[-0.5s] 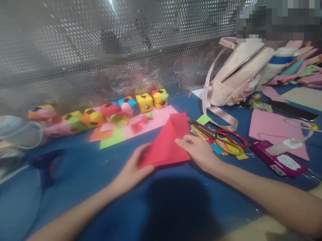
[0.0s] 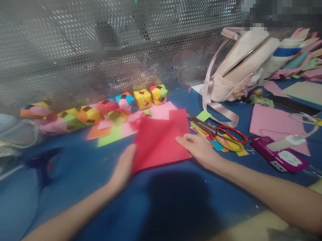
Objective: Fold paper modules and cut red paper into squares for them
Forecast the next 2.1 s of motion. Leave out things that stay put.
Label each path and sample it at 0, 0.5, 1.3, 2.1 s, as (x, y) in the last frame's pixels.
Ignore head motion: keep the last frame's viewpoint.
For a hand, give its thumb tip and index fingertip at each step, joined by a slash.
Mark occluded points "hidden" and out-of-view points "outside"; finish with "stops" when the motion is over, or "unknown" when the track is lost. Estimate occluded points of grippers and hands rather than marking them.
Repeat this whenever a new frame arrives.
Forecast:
large red paper square: (160, 143) (164, 156) (162, 163) (167, 167)
right hand: (174, 136)/(189, 149) (187, 160)/(197, 160) (166, 167)/(161, 161) (182, 134)/(182, 131)

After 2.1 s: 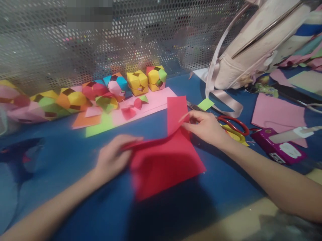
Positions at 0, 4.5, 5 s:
left hand: (129, 145)/(136, 138) (136, 181)/(137, 183) (131, 181)/(130, 185)
right hand: (182, 124)/(182, 121) (187, 168)/(198, 169) (189, 166)/(186, 165)

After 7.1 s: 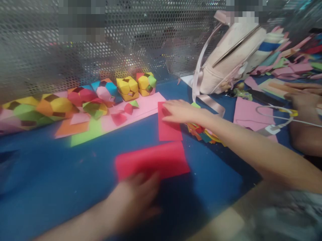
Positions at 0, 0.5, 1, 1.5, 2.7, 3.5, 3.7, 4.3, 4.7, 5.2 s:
narrow red paper strip: (170, 123) (162, 126) (162, 126) (152, 113) stops
large red paper square: (152, 163) (152, 162) (152, 162) (153, 163) (148, 154) stops
left hand: (155, 211)/(156, 188) (153, 209)/(156, 186) (153, 210)/(155, 188) (153, 210)/(155, 186) (158, 199)/(154, 174) (161, 202)/(156, 173) (167, 217)/(161, 180) (169, 222)/(162, 179) (172, 221)/(162, 180) (172, 221)/(162, 181)
right hand: (163, 120)/(163, 110) (166, 106)/(163, 106) (163, 110)/(164, 108) (167, 69)/(164, 73) (165, 144)/(150, 139) (176, 159)/(171, 164) (175, 160)/(172, 164) (145, 163)/(136, 167) (166, 165)/(156, 164) (165, 164)/(153, 164)

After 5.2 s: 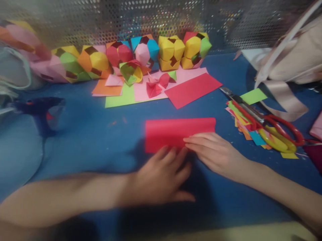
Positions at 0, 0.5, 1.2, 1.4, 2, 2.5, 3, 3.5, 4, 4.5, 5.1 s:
left hand: (195, 206)/(188, 165) (191, 202)/(189, 168) (187, 203)/(187, 165) (187, 202)/(187, 165) (191, 205)/(188, 168) (193, 208)/(186, 169) (193, 207)/(188, 167) (189, 197)/(184, 162) (185, 201)/(185, 164) (190, 204)/(186, 165) (190, 205)/(187, 166)
right hand: (198, 151)/(184, 147) (165, 168)/(150, 142) (200, 154)/(190, 125) (194, 154)/(186, 123) (178, 171)/(159, 143) (165, 169)/(147, 141) (155, 155)/(140, 131) (151, 146)/(140, 125) (185, 140)/(174, 115) (188, 149)/(175, 123) (160, 147)/(149, 123)

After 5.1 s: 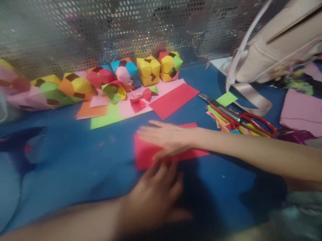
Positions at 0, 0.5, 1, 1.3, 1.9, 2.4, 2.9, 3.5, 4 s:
left hand: (190, 220)/(181, 177) (186, 215)/(181, 175) (167, 165)/(172, 158) (165, 151)/(176, 139) (153, 154)/(156, 137) (170, 152)/(170, 137) (147, 151)/(146, 137) (163, 150)/(170, 140) (145, 145)/(142, 141)
right hand: (152, 162)/(139, 138) (186, 148)/(180, 123) (181, 147)/(168, 136) (179, 148)/(167, 135) (178, 145)/(182, 127) (175, 148)/(172, 130) (186, 140)/(191, 124) (175, 151)/(169, 134) (187, 141)/(183, 129)

